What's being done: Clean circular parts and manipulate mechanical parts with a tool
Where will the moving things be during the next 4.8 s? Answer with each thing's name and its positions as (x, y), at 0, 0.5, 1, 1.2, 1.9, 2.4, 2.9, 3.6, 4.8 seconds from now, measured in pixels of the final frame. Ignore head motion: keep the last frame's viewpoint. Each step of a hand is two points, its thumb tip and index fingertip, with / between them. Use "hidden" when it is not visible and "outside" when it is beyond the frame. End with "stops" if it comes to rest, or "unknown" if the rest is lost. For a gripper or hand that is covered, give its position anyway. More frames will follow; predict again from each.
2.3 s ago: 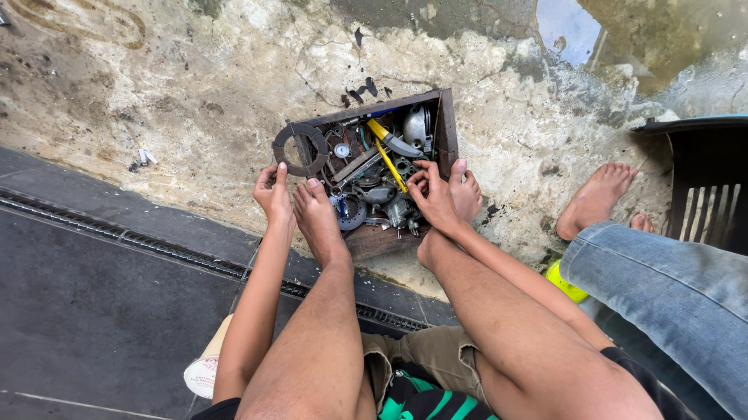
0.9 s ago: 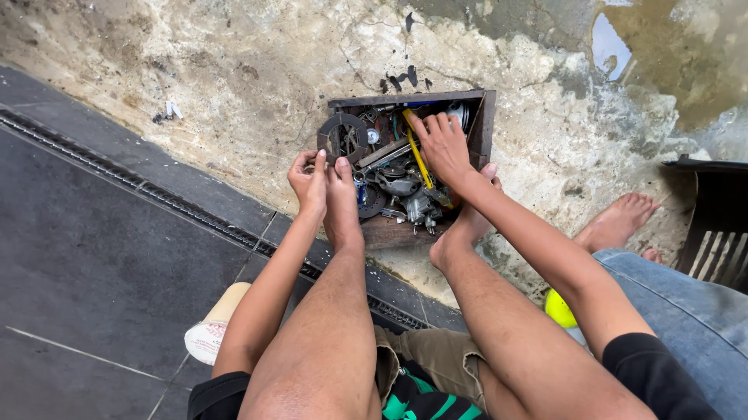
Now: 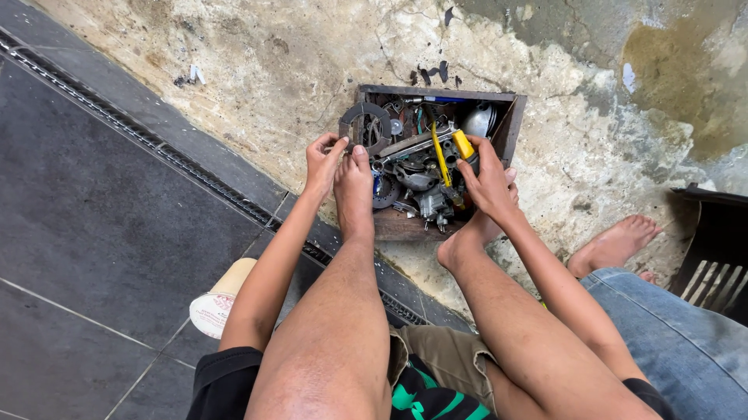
yellow-handled utility knife: (463, 145) (440, 153) (362, 137) (358, 143) (359, 145) (360, 144) (357, 141) (360, 151) (357, 156)
right hand: (460, 160)/(465, 136) (441, 173)/(443, 148) (366, 149)/(364, 135) (365, 156)/(362, 145) (365, 155)/(365, 147) (364, 151)/(363, 145) (358, 146)/(357, 139) (357, 155)/(366, 151) (354, 158)/(365, 156)

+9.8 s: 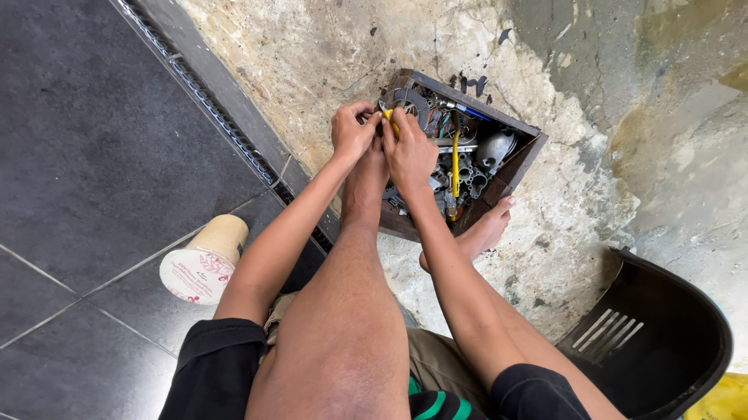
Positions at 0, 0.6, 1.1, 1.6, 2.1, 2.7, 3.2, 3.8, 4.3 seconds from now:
yellow-handled utility knife: (393, 121) (398, 123) (404, 117) (406, 115) (407, 113) (436, 103) (408, 125) (409, 117) (418, 111)
right hand: (383, 119)/(392, 125) (389, 121)/(397, 127) (392, 115)/(400, 118) (395, 107)/(404, 115) (398, 106)/(406, 116) (422, 95)/(430, 99) (397, 119)/(404, 120) (401, 109)/(406, 117) (406, 100)/(414, 111)

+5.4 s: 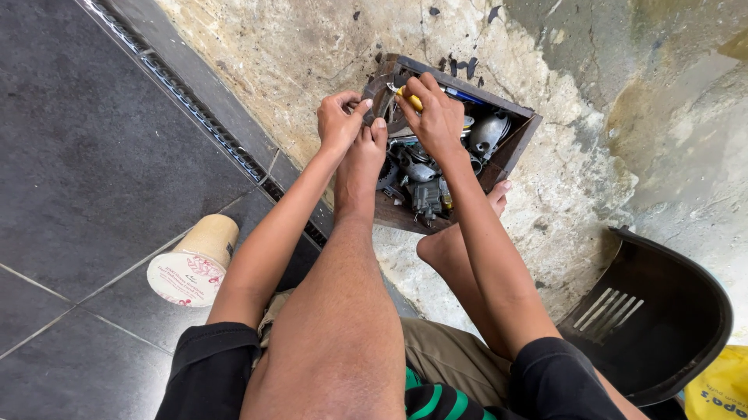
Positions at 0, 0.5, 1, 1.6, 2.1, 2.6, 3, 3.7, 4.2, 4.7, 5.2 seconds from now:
right hand: (396, 95)/(410, 101) (395, 86)/(409, 95) (389, 93)/(404, 102) (391, 95)/(406, 103) (391, 99)/(404, 106) (392, 94)/(401, 102) (388, 91)/(402, 99) (390, 88)/(401, 93) (390, 85)/(400, 89) (393, 83)/(403, 95) (390, 86)/(406, 97)

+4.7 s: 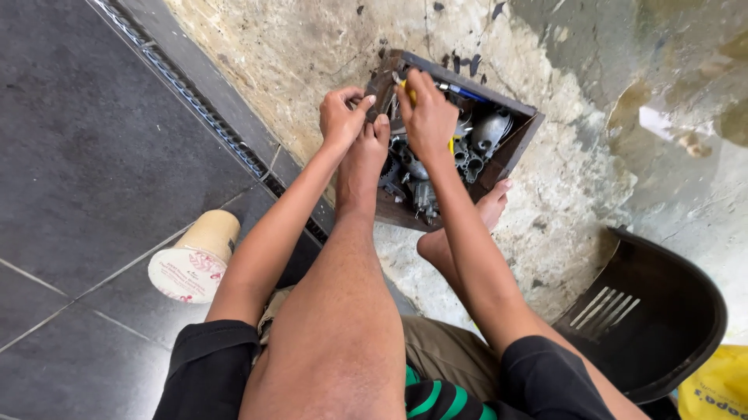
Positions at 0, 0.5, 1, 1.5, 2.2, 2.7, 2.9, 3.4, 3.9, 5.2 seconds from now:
yellow-handled utility knife: (409, 91) (408, 92) (402, 99) (404, 87) (400, 97) (403, 95) (405, 97) (393, 100) stops
right hand: (396, 81)/(406, 94) (394, 84)/(410, 95) (386, 94)/(402, 102) (392, 78)/(405, 89) (391, 88)/(400, 102) (390, 88)/(404, 96) (392, 88)/(404, 98) (381, 96)/(394, 102) (380, 99)/(395, 109) (385, 93)/(398, 103)

